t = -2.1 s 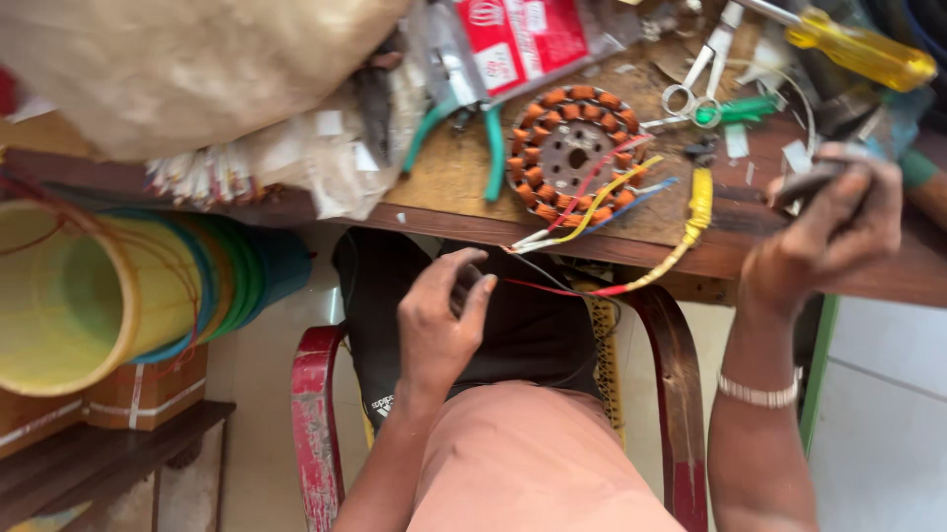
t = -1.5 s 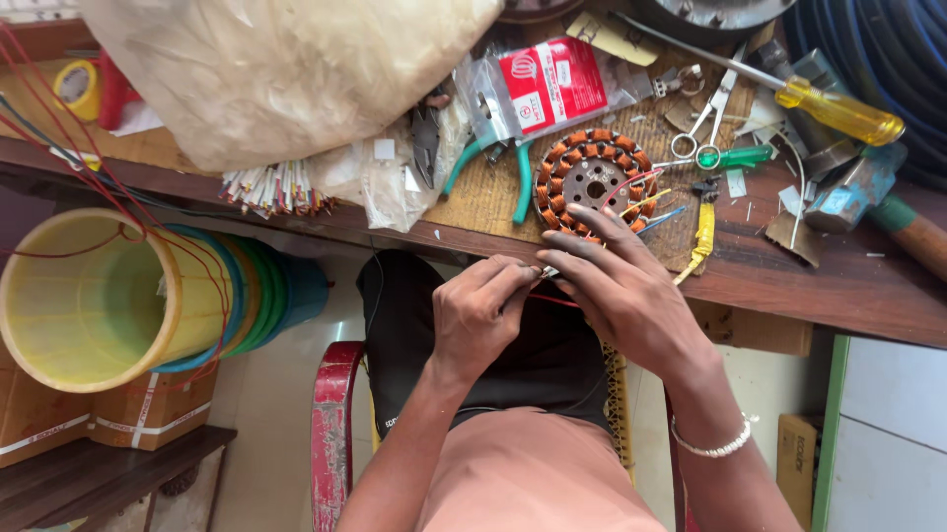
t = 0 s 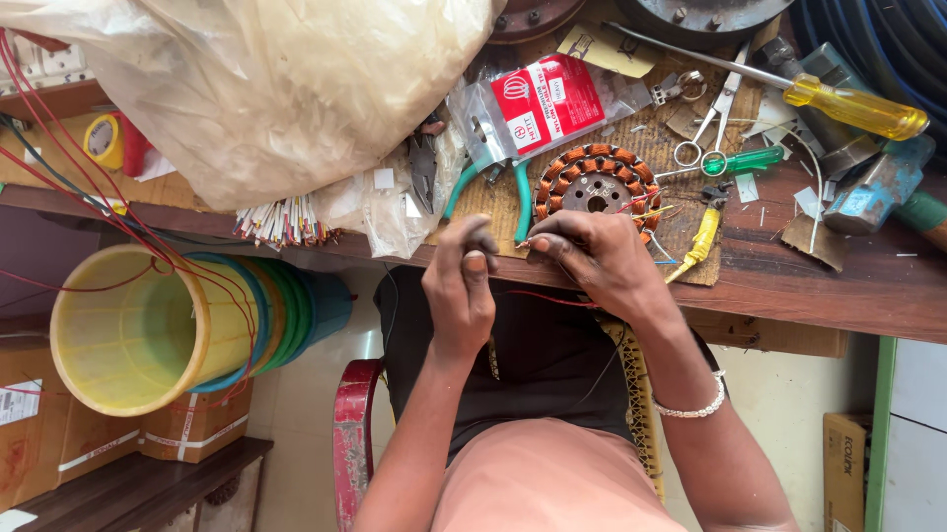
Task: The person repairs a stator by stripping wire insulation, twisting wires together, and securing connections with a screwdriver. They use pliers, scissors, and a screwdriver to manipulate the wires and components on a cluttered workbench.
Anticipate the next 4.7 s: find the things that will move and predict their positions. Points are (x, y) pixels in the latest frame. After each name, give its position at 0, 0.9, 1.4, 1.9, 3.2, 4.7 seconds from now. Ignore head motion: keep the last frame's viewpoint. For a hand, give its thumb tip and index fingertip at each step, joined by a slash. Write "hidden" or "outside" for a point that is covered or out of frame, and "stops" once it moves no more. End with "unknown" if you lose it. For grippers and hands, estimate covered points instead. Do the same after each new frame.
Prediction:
copper-wound stator with lead wires: (596, 202) (584, 201) (591, 205) (585, 219) (580, 221) (589, 213)
left hand: (497, 247)/(494, 223) (546, 276)/(528, 237) (507, 368)/(505, 343) (533, 329)/(487, 262) (558, 221)/(572, 195) (557, 227)/(556, 211)
right hand: (536, 241)/(533, 234) (525, 238)/(525, 230) (545, 216)/(537, 209) (625, 138)/(623, 135) (593, 235)/(585, 201) (629, 273)/(625, 257)

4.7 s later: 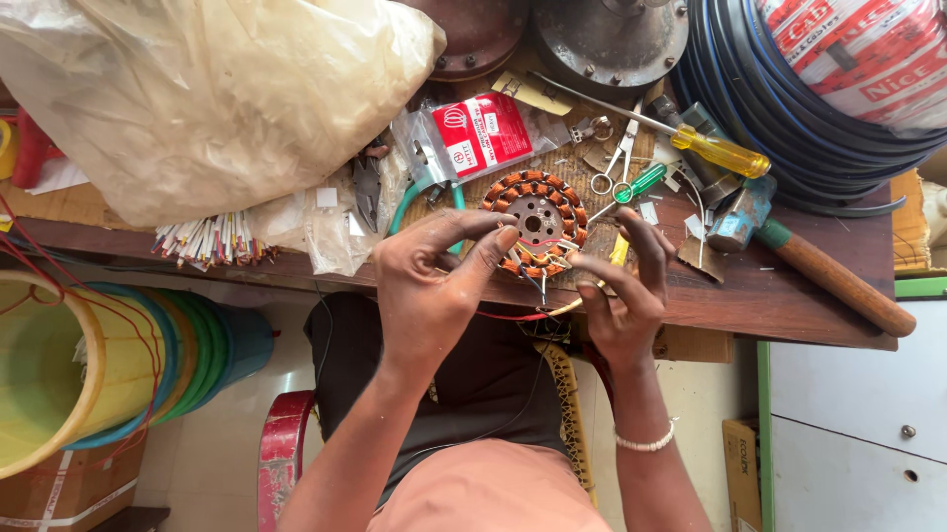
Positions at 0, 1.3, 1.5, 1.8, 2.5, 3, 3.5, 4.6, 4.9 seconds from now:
left hand: (506, 231)/(504, 217) (547, 274)/(569, 238) (537, 276)/(555, 246) (560, 257)/(569, 225) (541, 252)/(550, 228) (549, 250)/(554, 226) (537, 259)/(535, 243) (551, 269)/(554, 243) (539, 266)/(533, 249)
right hand: (570, 277)/(566, 263) (567, 266)/(564, 241) (566, 267)/(563, 248) (566, 257)/(568, 237) (564, 253)/(568, 236) (561, 253)/(567, 233) (560, 254)/(569, 240) (567, 273)/(570, 251) (565, 268)/(565, 250)

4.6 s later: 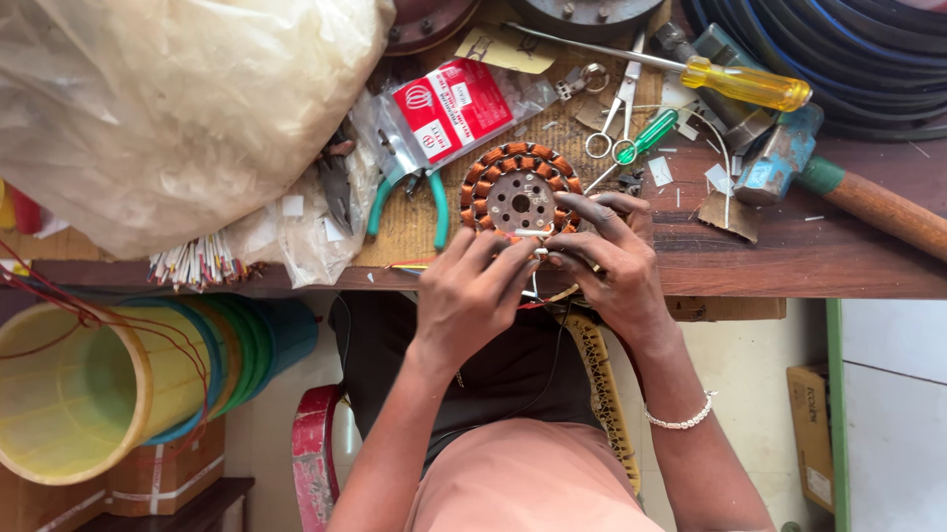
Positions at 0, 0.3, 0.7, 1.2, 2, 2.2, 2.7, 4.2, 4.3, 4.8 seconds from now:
left hand: (530, 261)/(528, 233) (516, 259)/(505, 244) (495, 260)/(489, 247) (514, 256)/(512, 230) (516, 253)/(519, 230) (518, 251)/(518, 230) (495, 269)/(485, 256) (515, 261)/(509, 240) (503, 260)/(502, 243) (507, 292)/(511, 263)
right hand: (553, 260)/(552, 238) (550, 255)/(547, 237) (538, 254)/(542, 238) (533, 255)/(537, 236) (530, 262)/(533, 234) (532, 253)/(535, 231) (530, 254)/(534, 249) (558, 263)/(553, 246) (567, 267)/(559, 257) (521, 282)/(525, 257)

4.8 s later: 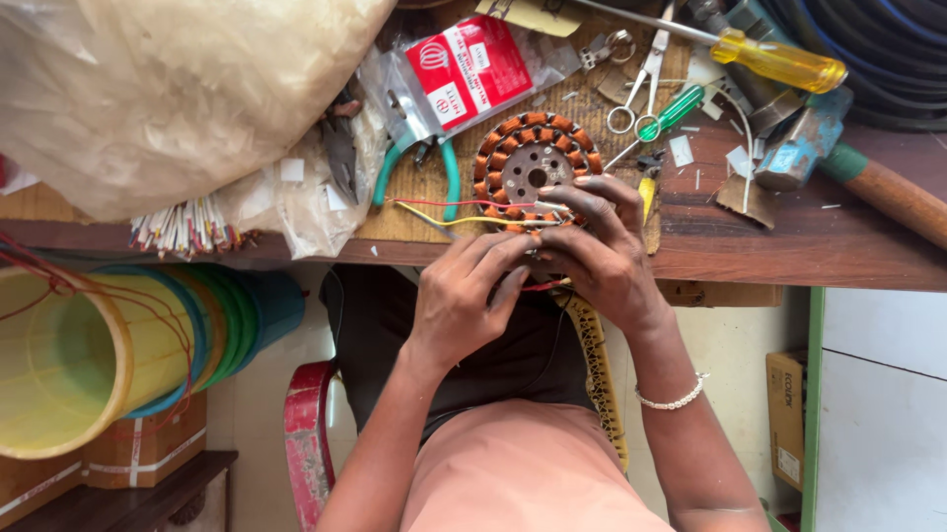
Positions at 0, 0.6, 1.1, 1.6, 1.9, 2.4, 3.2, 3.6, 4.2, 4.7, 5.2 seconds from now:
left hand: (522, 270)/(530, 238) (510, 241)/(508, 228) (533, 242)/(528, 230) (522, 237)/(519, 226) (525, 232)/(524, 218) (514, 237)/(529, 214) (517, 229)/(514, 218) (517, 230)/(517, 215) (519, 233)/(517, 221) (500, 258)/(493, 231) (518, 247)/(514, 231)
right hand: (535, 260)/(541, 234) (539, 241)/(544, 226) (538, 239)/(544, 224) (535, 235)/(545, 219) (536, 234)/(545, 217) (537, 230)/(547, 215) (527, 238)/(536, 209) (530, 230)/(535, 215) (530, 237)/(535, 218) (533, 236)/(542, 232) (532, 247)/(539, 240)

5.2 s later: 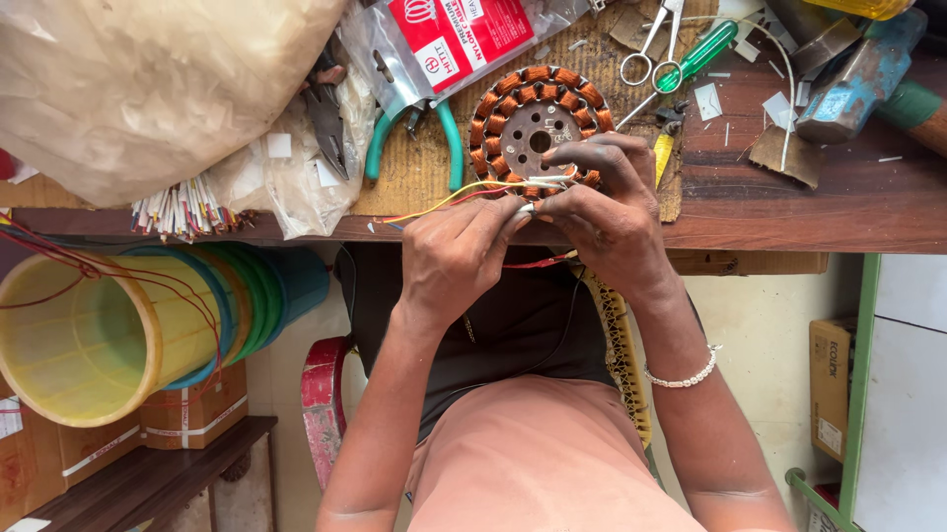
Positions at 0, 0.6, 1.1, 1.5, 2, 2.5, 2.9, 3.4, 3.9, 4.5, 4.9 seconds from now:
small green screwdriver: (692, 59) (692, 59) (692, 59) (692, 59) (692, 59) (692, 59) (692, 59) (692, 59) (696, 64) (886, 101) (735, 220)
left hand: (522, 216)/(517, 198) (525, 218)/(528, 196) (519, 218)/(524, 197) (521, 219)/(529, 200) (522, 215)/(538, 193) (544, 188)/(542, 169) (540, 246)/(569, 167) (524, 240)/(603, 97) (594, 228)/(597, 161) (588, 205)/(583, 190) (589, 199)/(570, 196)
right hand: (538, 215)/(545, 208) (543, 215)/(553, 204) (544, 213)/(555, 203) (539, 219)/(551, 208) (585, 221)/(603, 208) (761, 197)/(759, 201) (721, 181)/(728, 190) (735, 156)/(741, 152) (711, 73)/(708, 36) (919, 112)/(897, 84) (710, 225)/(808, 167)

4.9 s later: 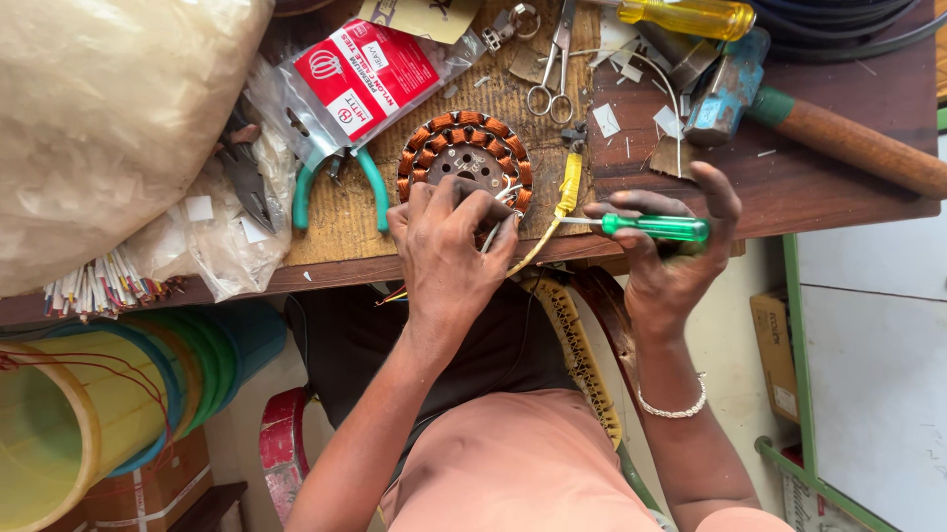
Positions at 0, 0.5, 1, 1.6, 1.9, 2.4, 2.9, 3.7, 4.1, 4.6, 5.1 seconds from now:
copper-wound stator with lead wires: (465, 176) (464, 174) (462, 175) (465, 177) (467, 178) (479, 175) stops
small green screwdriver: (644, 226) (617, 245) (605, 255) (577, 249) (549, 220) (669, 153) (626, 114) stops
tan cardboard card with markings: (422, 15) (422, 15) (422, 15) (422, 15) (422, 15) (422, 15) (422, 15) (422, 15) (451, 7) (312, 60) (218, 91)
steel scissors: (555, 66) (555, 66) (555, 66) (555, 66) (555, 66) (555, 66) (555, 66) (555, 66) (585, 59) (571, 75) (587, 48)
red cable tie packet: (364, 75) (364, 75) (364, 75) (364, 75) (364, 75) (364, 75) (364, 75) (364, 75) (364, 75) (335, 191) (265, 220)
left hand: (515, 223)/(497, 223) (516, 221)/(496, 225) (515, 222)/(495, 226) (512, 227)/(497, 215) (516, 258)/(503, 198) (508, 257)/(490, 214) (521, 264)/(467, 188) (403, 110)/(362, 51) (409, 18)/outside (266, 70)/(265, 61) (245, 161)/(256, 136)
right hand: (625, 233)/(699, 168) (579, 244)/(674, 199) (569, 253)/(641, 222) (545, 244)/(585, 209) (530, 224)/(523, 173) (634, 176)/(673, 93) (710, 131)/(710, 121) (583, 112)/(551, 90) (566, 108)/(594, 59) (573, 111)/(605, 72) (619, 81)/(636, 49)

